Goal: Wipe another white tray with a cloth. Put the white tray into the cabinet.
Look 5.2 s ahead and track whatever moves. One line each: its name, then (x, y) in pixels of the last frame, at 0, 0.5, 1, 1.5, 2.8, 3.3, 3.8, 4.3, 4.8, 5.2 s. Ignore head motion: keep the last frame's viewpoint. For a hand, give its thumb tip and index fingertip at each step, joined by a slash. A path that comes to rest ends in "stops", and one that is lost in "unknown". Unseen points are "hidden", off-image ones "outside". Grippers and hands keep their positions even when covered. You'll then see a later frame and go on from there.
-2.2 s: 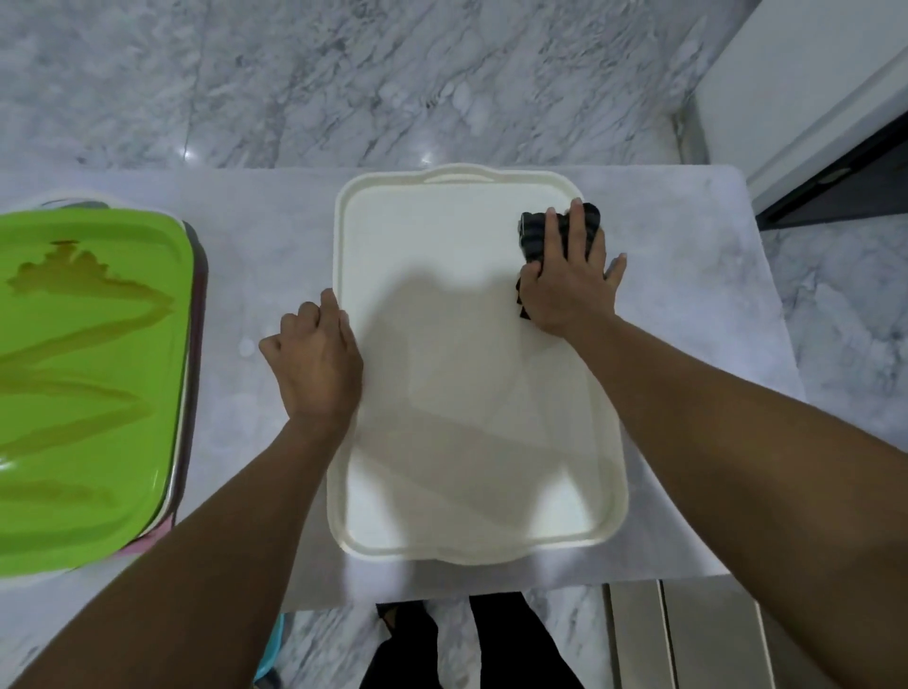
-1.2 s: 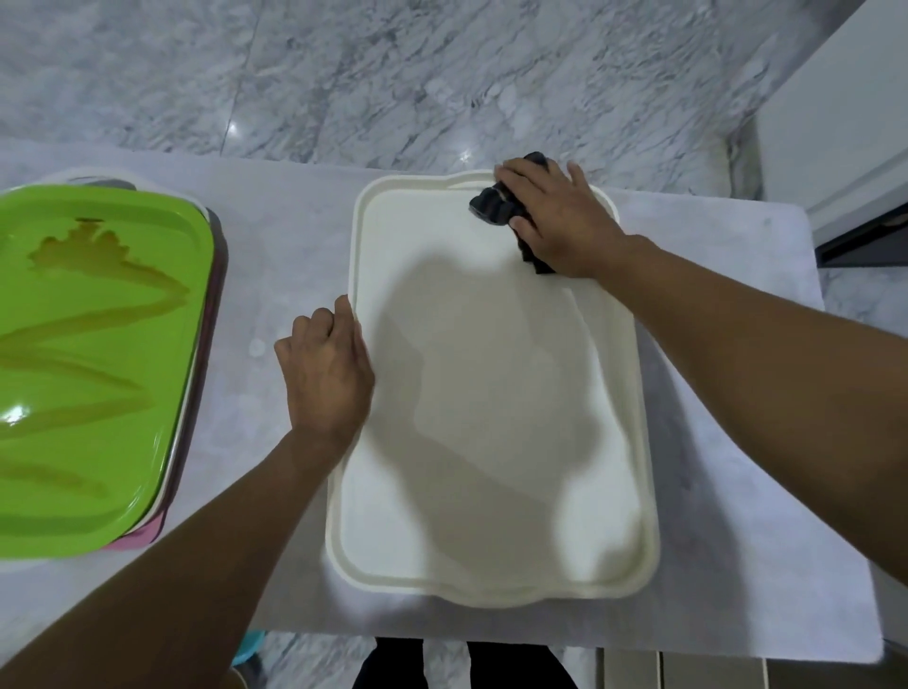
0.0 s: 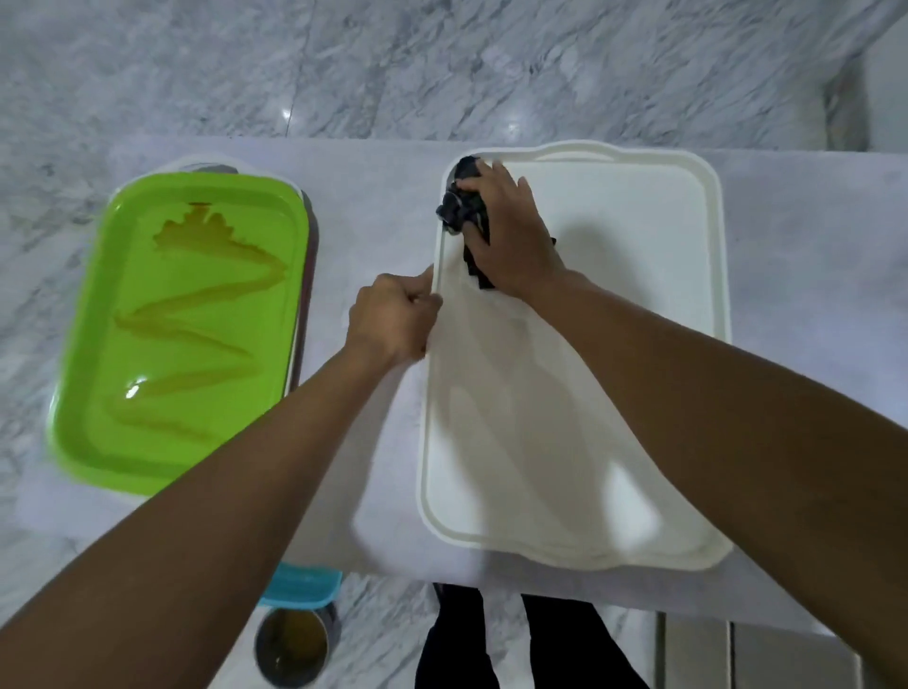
white plastic tray: (579, 348) (579, 354) (581, 349) (577, 349) (578, 345) (575, 353) (571, 360) (567, 358) (606, 335) outside
dark plaid cloth: (467, 216) (462, 270) (457, 310) (451, 353) (511, 508) (665, 529) (862, 391) (858, 407) stops
left hand: (431, 298)/(447, 298) (425, 251)/(424, 267) (444, 194)/(436, 198) (431, 290)/(429, 278) (425, 351)/(420, 338) (426, 354)/(421, 332) (427, 354)/(427, 330) (442, 326)/(425, 318) (444, 274)/(418, 264) outside/(872, 635)
right hand: (476, 231)/(464, 197) (472, 281)/(461, 253) (470, 325)/(456, 290) (469, 375)/(451, 340) (544, 535)/(498, 518) (707, 592)/(653, 526) (864, 449)/(897, 386) (745, 348)/(758, 356) (813, 374)/(844, 380) outside

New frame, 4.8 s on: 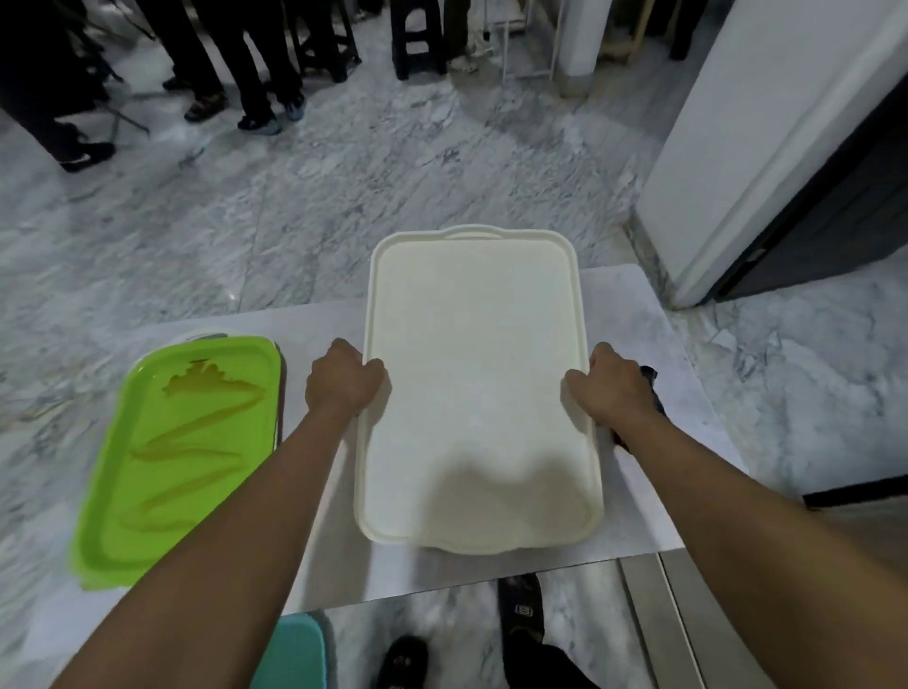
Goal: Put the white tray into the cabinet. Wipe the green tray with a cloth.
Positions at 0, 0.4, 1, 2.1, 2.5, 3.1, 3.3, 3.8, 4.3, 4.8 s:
white plastic tray: (477, 384) (695, 550) hidden hidden hidden hidden hidden hidden hidden hidden
left hand: (372, 365)/(357, 364) (539, 416)/(510, 410) unknown
right hand: (578, 375)/(592, 375) outside unknown

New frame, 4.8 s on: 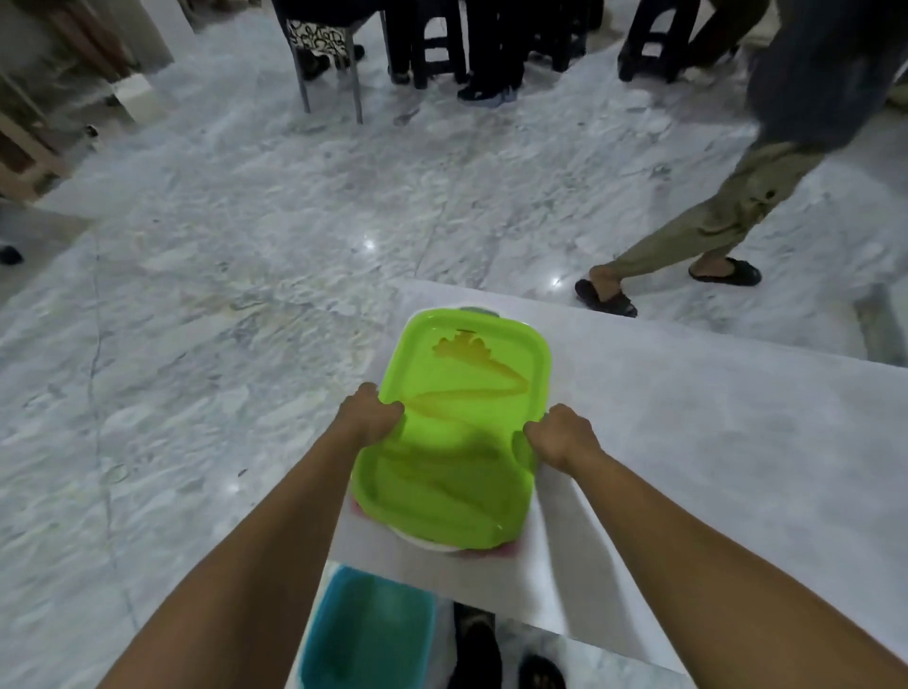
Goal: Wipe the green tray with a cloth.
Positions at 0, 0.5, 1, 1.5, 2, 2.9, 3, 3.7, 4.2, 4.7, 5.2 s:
dark plaid cloth: outside outside outside outside outside (674, 399) (675, 400) (721, 411) (768, 428) (717, 435) (685, 436)
green plastic tray: (457, 426) (454, 423) (615, 422) (727, 488) (720, 492) (725, 497) (725, 496) (729, 497) stops
left hand: (400, 404)/(373, 389) (397, 395)/(380, 405) (538, 359)/(530, 376) (651, 443)/(642, 447) (654, 430)/(636, 433) (646, 396)/(643, 371) (648, 396)/(642, 371) (654, 395)/(647, 383) (652, 397)/(652, 371) (647, 401)/(655, 371) (640, 399)/(651, 368)
right hand: (529, 426)/(547, 428) (530, 414)/(530, 424) (721, 430)/(717, 431) (847, 508)/(837, 497) outside (684, 416)/(671, 382) (686, 416)/(672, 382) (728, 419)/(721, 387) (773, 439)/(775, 405) (706, 449)/(711, 405) (677, 454)/(675, 410)

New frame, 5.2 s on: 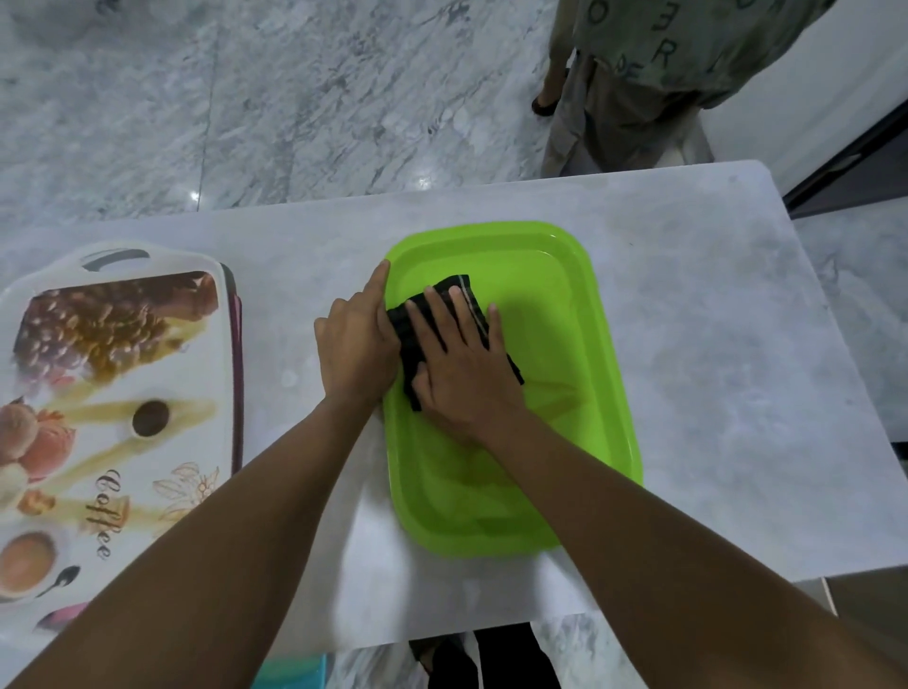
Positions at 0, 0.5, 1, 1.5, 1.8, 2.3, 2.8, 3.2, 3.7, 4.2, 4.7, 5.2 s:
dark plaid cloth: (443, 334) (557, 349) (525, 364) (442, 400) (549, 399) (461, 453) (506, 501) (607, 459) (604, 448) (572, 304) (558, 271) (470, 239)
left hand: (367, 307)/(376, 260) (376, 306)/(382, 261) (384, 375)/(381, 328) (382, 373)/(374, 323) (378, 378)/(374, 324) (379, 380)/(376, 324) (402, 369)/(379, 321) (397, 373)/(378, 323) (388, 341)/(370, 317) (388, 342)/(370, 320) (384, 344)/(370, 322) (381, 347)/(367, 325)
right hand: (424, 364)/(420, 306) (543, 375)/(540, 317) (514, 390)/(513, 324) (428, 429)/(421, 363) (539, 422)/(534, 355) (444, 488)/(442, 410) (503, 535)/(478, 462) (589, 477)/(596, 416) (593, 464)/(598, 407) (562, 318)/(564, 278) (556, 284)/(544, 247) (478, 255)/(442, 223)

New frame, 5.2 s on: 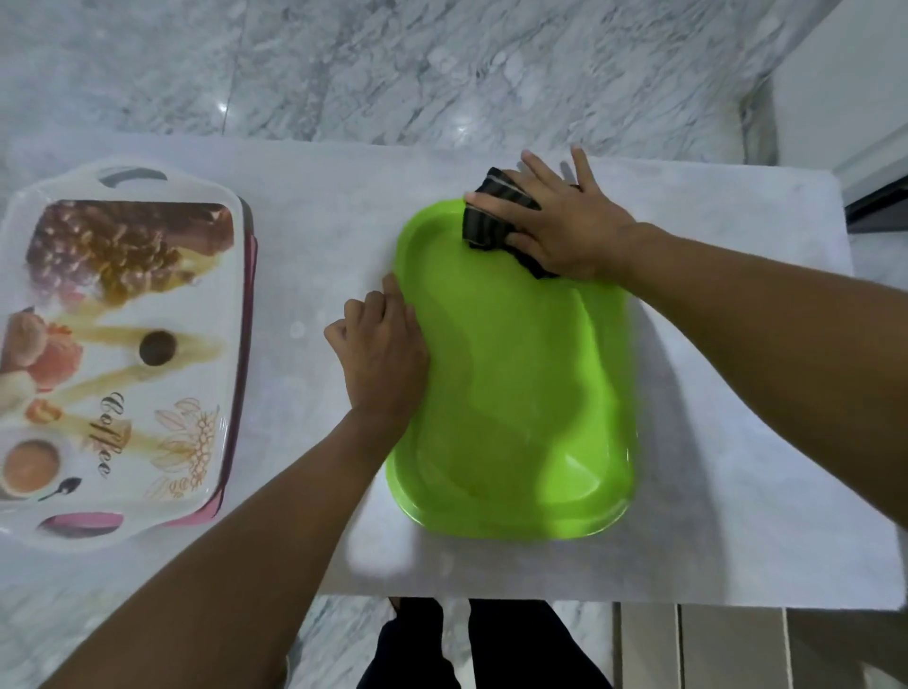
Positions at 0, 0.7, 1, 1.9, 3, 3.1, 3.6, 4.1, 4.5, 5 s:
dark plaid cloth: (504, 216) (429, 229) (424, 249) (418, 277) (421, 364) (418, 368) (415, 462) (426, 528) (589, 547) (662, 489)
left hand: (394, 314)/(383, 288) (398, 308)/(384, 279) (396, 314)/(392, 284) (375, 310)/(390, 317) (420, 261)/(389, 276) (407, 274)/(389, 283) (415, 308)/(391, 329) (397, 351)/(392, 356) stops
right hand: (509, 232)/(476, 192) (424, 248)/(388, 218) (428, 270)/(384, 229) (418, 295)/(390, 252) (377, 450)/(387, 338) (371, 449)/(385, 338) (384, 517)/(381, 430) (402, 538)/(400, 485) (546, 541)/(545, 507) (643, 494)/(631, 463)

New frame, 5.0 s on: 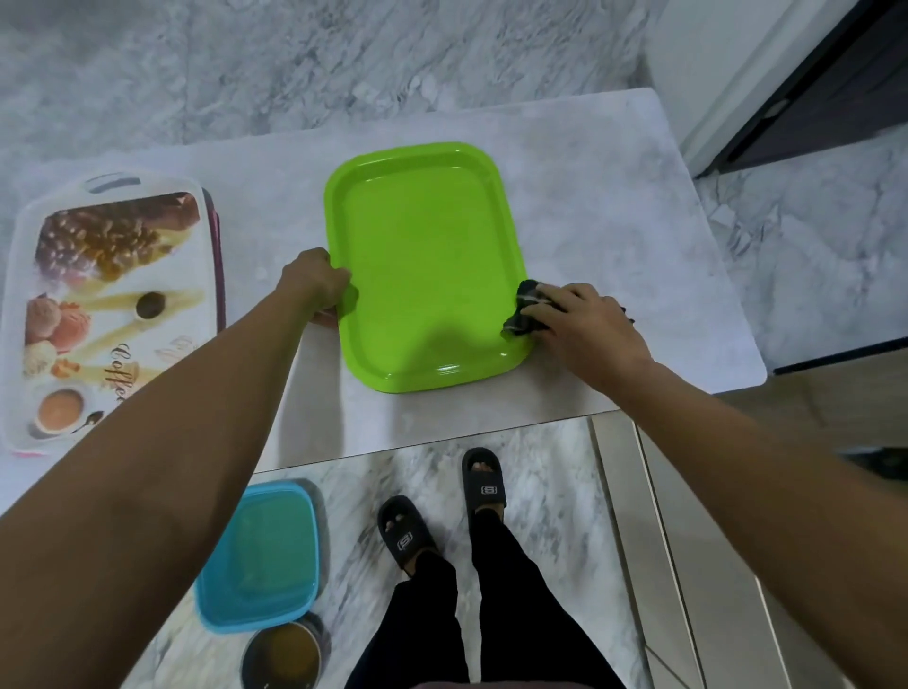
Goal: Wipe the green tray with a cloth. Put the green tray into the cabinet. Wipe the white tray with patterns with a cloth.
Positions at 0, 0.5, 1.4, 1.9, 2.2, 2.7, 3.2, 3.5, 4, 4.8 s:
dark plaid cloth: (546, 310) (609, 250) (619, 279) stops
green plastic tray: (428, 264) (424, 274) (449, 245) outside hidden hidden hidden hidden hidden hidden
left hand: (346, 269)/(338, 277) (342, 275)/(334, 281) (347, 217)/(336, 230) outside/(892, 467) unknown
right hand: (544, 331)/(533, 313) (572, 256)/(600, 245) (561, 252)/(572, 249) outside unknown

